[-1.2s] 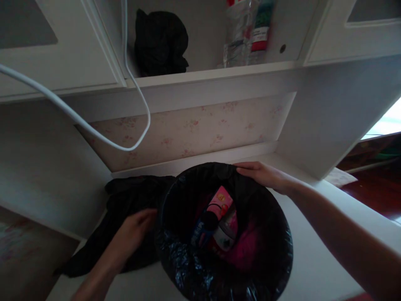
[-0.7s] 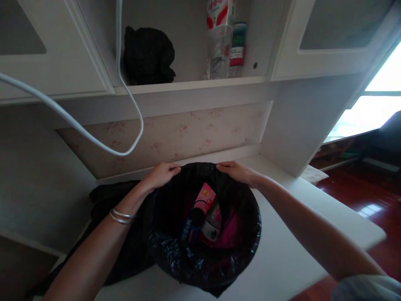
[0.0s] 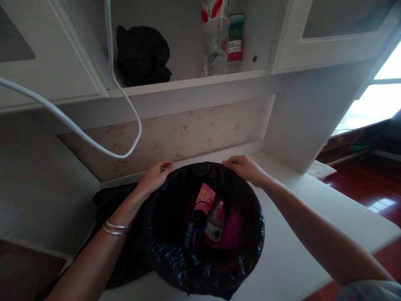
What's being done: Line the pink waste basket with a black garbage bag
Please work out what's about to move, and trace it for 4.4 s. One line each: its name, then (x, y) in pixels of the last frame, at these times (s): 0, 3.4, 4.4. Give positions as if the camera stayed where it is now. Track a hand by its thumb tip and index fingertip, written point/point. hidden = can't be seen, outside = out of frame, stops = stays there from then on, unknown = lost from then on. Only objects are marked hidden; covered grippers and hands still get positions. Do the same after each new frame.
right hand: (220, 162)/(225, 171) (233, 169)/(227, 173) (211, 175)/(210, 159)

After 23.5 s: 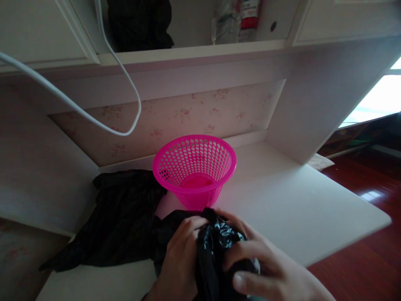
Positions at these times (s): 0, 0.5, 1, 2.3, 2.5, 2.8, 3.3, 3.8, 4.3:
black garbage bag filled with trash: (206, 255) (198, 249) (201, 249) (195, 249) (194, 246) (195, 250) (196, 257) (197, 248) (199, 239)
left hand: (205, 246)/(213, 231) (209, 240)/(208, 225) (195, 223)/(200, 218) (178, 218)/(183, 218) (179, 221)/(184, 221) (178, 221)/(182, 224) (180, 223)/(190, 228) (176, 216)/(179, 221) (149, 214)/(153, 219)
right hand: (229, 266)/(221, 259) (227, 230)/(216, 219) (229, 254)/(224, 227) (230, 242)/(211, 243) (225, 237)/(216, 241) (209, 251)/(208, 238) (206, 264)/(201, 235) (238, 241)/(225, 234) (271, 223)/(261, 215)

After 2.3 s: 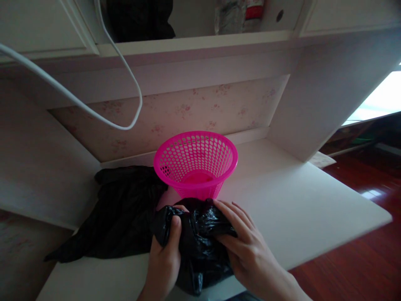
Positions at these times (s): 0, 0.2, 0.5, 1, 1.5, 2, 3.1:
black garbage bag filled with trash: (197, 243) (195, 241) (196, 244) (197, 251) (199, 242) (200, 234) (201, 244)
left hand: (179, 213)/(184, 213) (181, 216)/(185, 216) (179, 216)/(183, 219) (181, 218)/(192, 223) (178, 211)/(181, 217) (151, 209)/(154, 214) (186, 246)/(192, 224)
right hand: (231, 237)/(212, 238) (226, 232)/(217, 236) (210, 245)/(210, 233) (207, 258)/(202, 230) (239, 236)/(226, 229) (272, 219)/(263, 212) (251, 209)/(230, 212)

